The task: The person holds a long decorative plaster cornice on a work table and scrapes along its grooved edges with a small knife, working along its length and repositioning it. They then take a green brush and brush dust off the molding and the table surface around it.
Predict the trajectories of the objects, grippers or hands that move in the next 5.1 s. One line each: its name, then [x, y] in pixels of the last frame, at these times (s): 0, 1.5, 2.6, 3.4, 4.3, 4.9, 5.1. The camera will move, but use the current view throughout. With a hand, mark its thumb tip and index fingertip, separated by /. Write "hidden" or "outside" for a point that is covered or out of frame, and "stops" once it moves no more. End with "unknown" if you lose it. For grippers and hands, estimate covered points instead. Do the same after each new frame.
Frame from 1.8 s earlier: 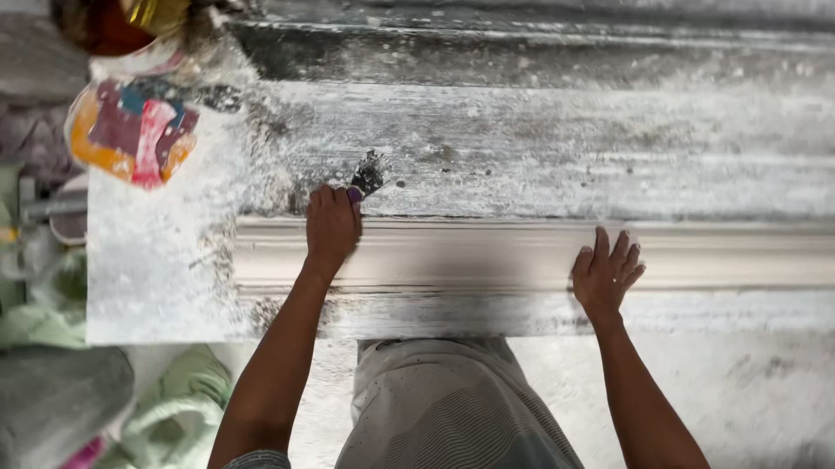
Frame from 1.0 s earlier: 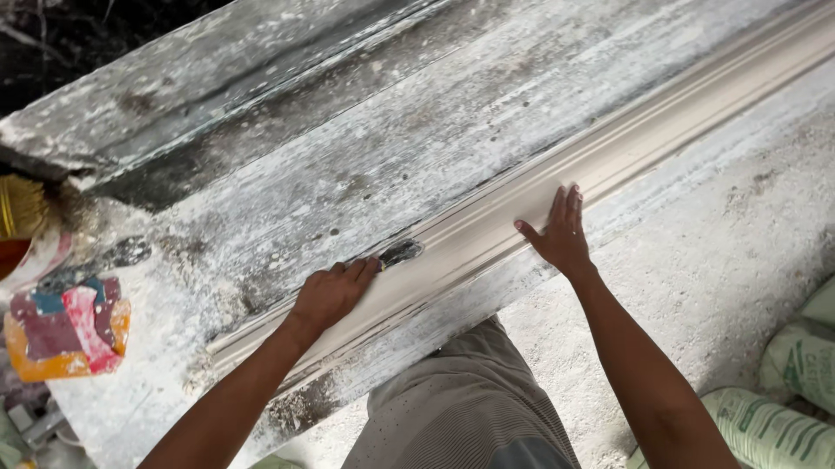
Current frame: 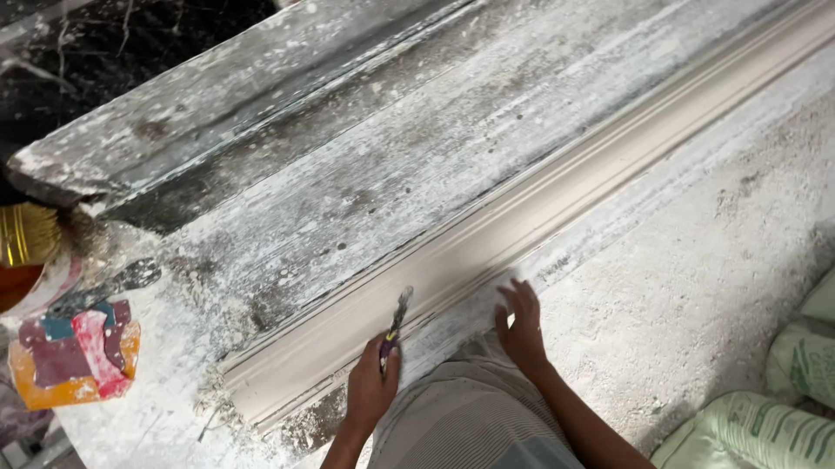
small putty knife with purple handle: [395, 323] [431, 309] [411, 306] [499, 252] [538, 222] [605, 182] [583, 197]
left hand: [395, 350]/[387, 330] [423, 344]/[432, 321] [400, 347]/[410, 324] [489, 284]/[496, 269] [528, 252]/[532, 233] [594, 212]/[596, 199] [581, 225]/[581, 210]
right hand: [500, 305]/[503, 285] [510, 279]/[524, 246] [559, 239]/[578, 203] [555, 239]/[579, 204] [607, 207]/[639, 169] [605, 214]/[630, 179] [627, 222]/[637, 193]

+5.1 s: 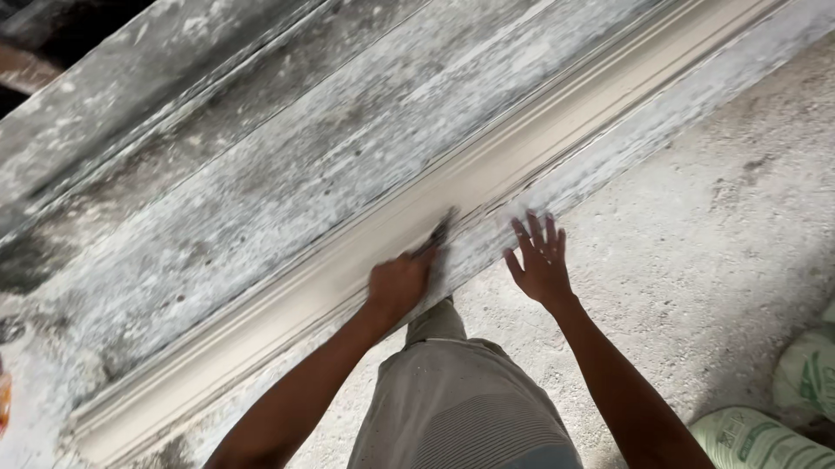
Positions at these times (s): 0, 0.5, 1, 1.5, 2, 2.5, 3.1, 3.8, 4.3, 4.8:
small putty knife with purple handle: [437, 234] [490, 203] [567, 142] [603, 113] [656, 84] [686, 61] [689, 54] [693, 61] [723, 45] [752, 26]
left hand: [432, 266]/[439, 247] [474, 236]/[487, 221] [556, 180]/[561, 163] [592, 149]/[592, 135] [645, 125]/[646, 108] [677, 91]/[680, 78] [682, 86]/[679, 77] [696, 84]/[697, 69] [725, 69]/[723, 56] [750, 56]/[751, 41]
right hand: [507, 253]/[516, 221] [571, 204]/[586, 179] [633, 134]/[654, 99] [635, 125]/[657, 91] [643, 144]/[660, 107] [739, 91]/[742, 65] [817, 8]/outside [799, 14]/outside [802, 13]/outside [804, 12]/outside

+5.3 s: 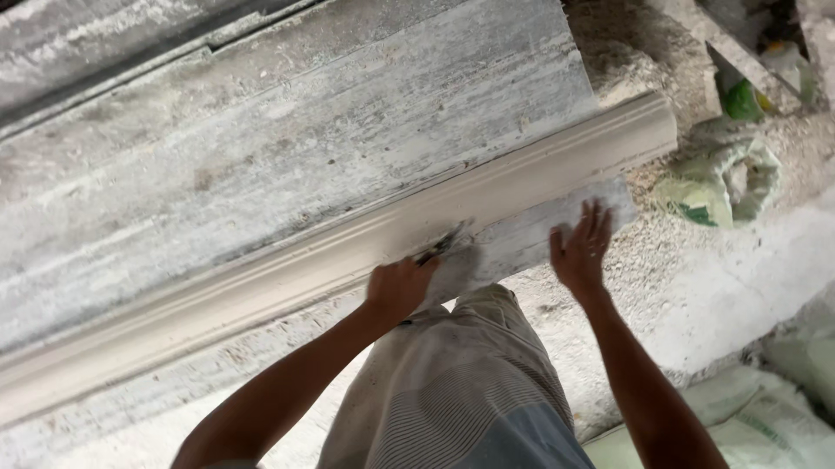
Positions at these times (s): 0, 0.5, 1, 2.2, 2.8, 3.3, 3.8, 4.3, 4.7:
small putty knife with purple handle: [441, 246] [502, 230] [513, 232] [562, 203] [636, 173] [657, 184] [462, 289] [330, 413] outside
long plaster cornice: [352, 254] [352, 254] [352, 254] [402, 231] [399, 233] [393, 232] [305, 272] [234, 168] [234, 168]
left hand: [423, 275]/[435, 258] [478, 267]/[488, 248] [503, 264]/[512, 248] [560, 232]/[564, 218] [616, 214]/[623, 200] [644, 213]/[650, 200] [487, 316]/[454, 305] [358, 420]/[338, 423] outside
right hand: [555, 225]/[589, 201] [578, 194]/[616, 162] [583, 191]/[620, 155] [640, 163]/[634, 144] [644, 171]/[631, 146] [670, 181]/[661, 198] [619, 115]/[598, 114] [372, 292]/[374, 298] [253, 405]/[279, 398]

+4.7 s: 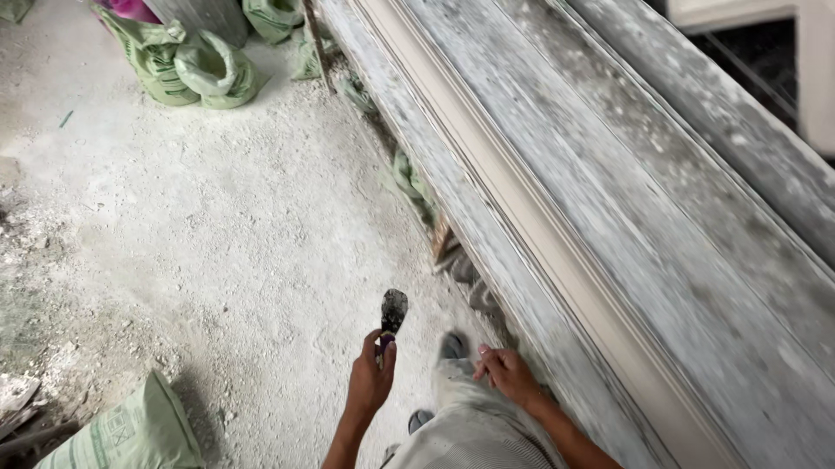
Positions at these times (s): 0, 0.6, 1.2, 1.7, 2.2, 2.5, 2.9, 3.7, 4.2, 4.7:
small putty knife with purple handle: [390, 322] [347, 209] [344, 51] [428, 59] [393, 18] [393, 5] [395, 12] [420, 64] [434, 80] [500, 157]
long plaster cornice: [522, 208] [522, 208] [522, 208] [431, 84] [417, 74] [408, 39] [419, 72] [418, 112] [422, 103] [451, 343]
left hand: [392, 346]/[380, 333] [343, 211]/[352, 227] [340, 51]/[342, 66] [407, 45]/[414, 30] [382, 23]/[382, 21] [378, 1]/outside [387, 9]/[389, 25] [413, 45]/[422, 57] [434, 59]/[440, 75] [493, 140]/[502, 149]
right hand: [479, 348]/[473, 364] [400, 176]/[393, 178] [349, 90]/[357, 69] [419, 65]/[432, 60] [393, 24]/[395, 18] [389, 10]/[398, 10] [361, 69]/[383, 53] [416, 138]/[445, 179] [410, 132]/[439, 169] [405, 132]/[430, 150]

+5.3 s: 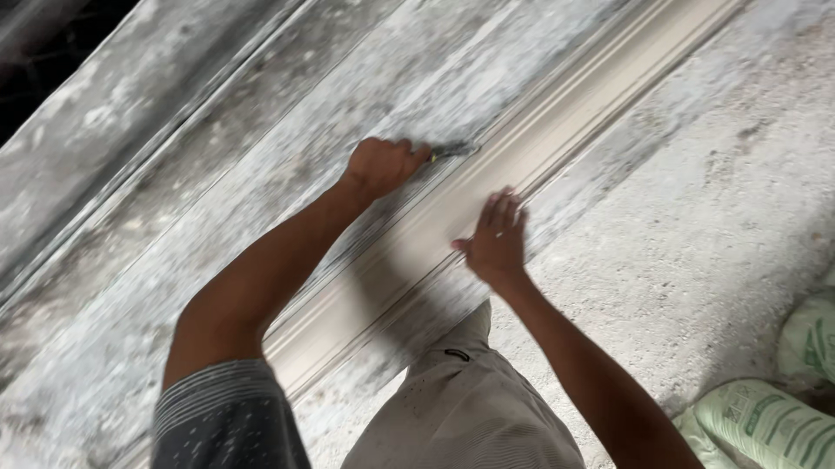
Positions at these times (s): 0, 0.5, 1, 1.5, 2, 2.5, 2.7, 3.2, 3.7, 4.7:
small putty knife with purple handle: [446, 151] [505, 108] [480, 102] [487, 119] [518, 98] [541, 84] [532, 93] [578, 52] outside outside
left hand: [417, 160]/[431, 146] [462, 120]/[474, 112] [447, 83]/[451, 86] [445, 143]/[468, 119] [470, 124]/[492, 98] [486, 113]/[509, 87] [481, 113]/[501, 88] [532, 74]/[547, 57] [588, 25]/[603, 5] outside
right hand: [453, 239]/[497, 195] [575, 170]/[571, 149] [648, 66]/[679, 21] [689, 18]/outside [699, 20]/outside [705, 20]/outside [705, 22]/outside [703, 19]/outside [706, 17]/outside outside

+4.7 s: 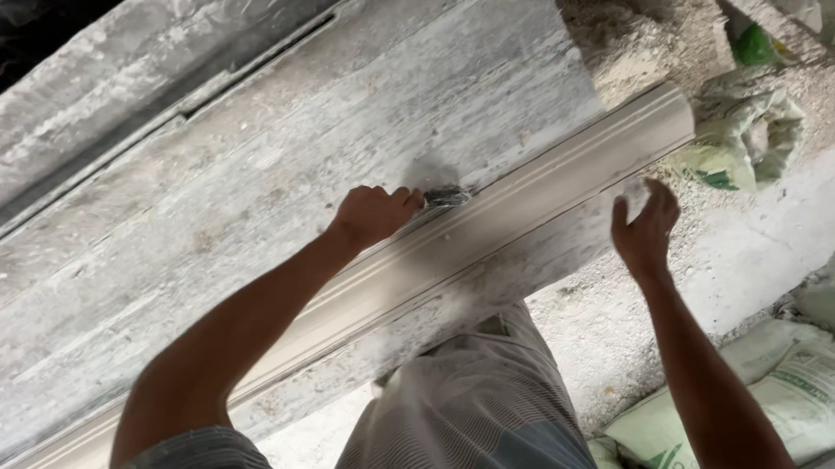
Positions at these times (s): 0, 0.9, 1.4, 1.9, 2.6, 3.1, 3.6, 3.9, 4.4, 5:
small putty knife with purple handle: [440, 197] [445, 184] [481, 211] [543, 191] [605, 160] [622, 146] [464, 205] [386, 248] [375, 295] outside
long plaster cornice: [398, 274] [412, 288] [424, 288] [443, 280] [485, 256] [494, 251] [452, 277] [364, 285] [340, 294] [232, 347]
left hand: [392, 217]/[406, 197] [413, 215]/[426, 185] [435, 231]/[466, 210] [507, 204]/[516, 192] [586, 164]/[578, 166] [598, 151]/[592, 149] [470, 211]/[467, 193] [394, 272]/[383, 258] [385, 319]/[373, 307] outside
right hand: [615, 196]/[646, 171] [679, 163]/[666, 159] [683, 170]/[660, 177] [684, 169]/[666, 182] [684, 171]/[665, 183] [682, 171]/[665, 186] [679, 137]/[676, 169] [659, 85]/[658, 115] [663, 103]/[691, 94] [316, 336]/[309, 322]

